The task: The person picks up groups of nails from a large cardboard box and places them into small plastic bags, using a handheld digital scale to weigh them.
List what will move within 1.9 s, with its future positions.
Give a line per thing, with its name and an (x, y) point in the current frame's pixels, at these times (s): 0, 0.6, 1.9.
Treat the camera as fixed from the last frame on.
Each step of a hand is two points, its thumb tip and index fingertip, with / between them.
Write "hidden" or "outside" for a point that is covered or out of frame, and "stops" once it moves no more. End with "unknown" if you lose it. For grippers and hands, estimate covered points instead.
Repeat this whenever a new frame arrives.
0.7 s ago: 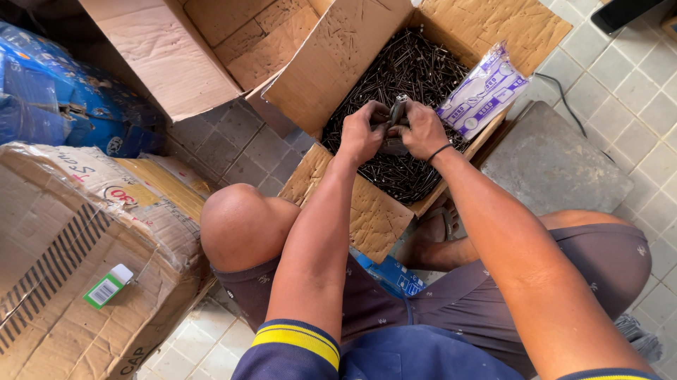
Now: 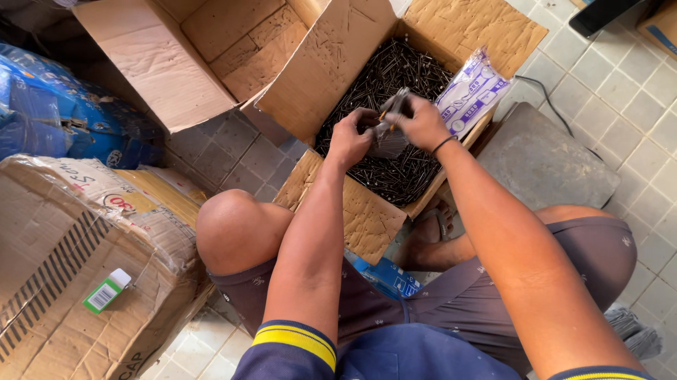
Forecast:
small clear plastic bag of nails: (387, 140) (392, 137) (405, 108)
small metal stapler: (396, 103) (428, 109) hidden
left hand: (376, 131)/(384, 113) (387, 129)/(386, 124) (370, 84)/(353, 59)
right hand: (378, 118)/(383, 109) (420, 120)/(429, 115) (405, 121)/(417, 97)

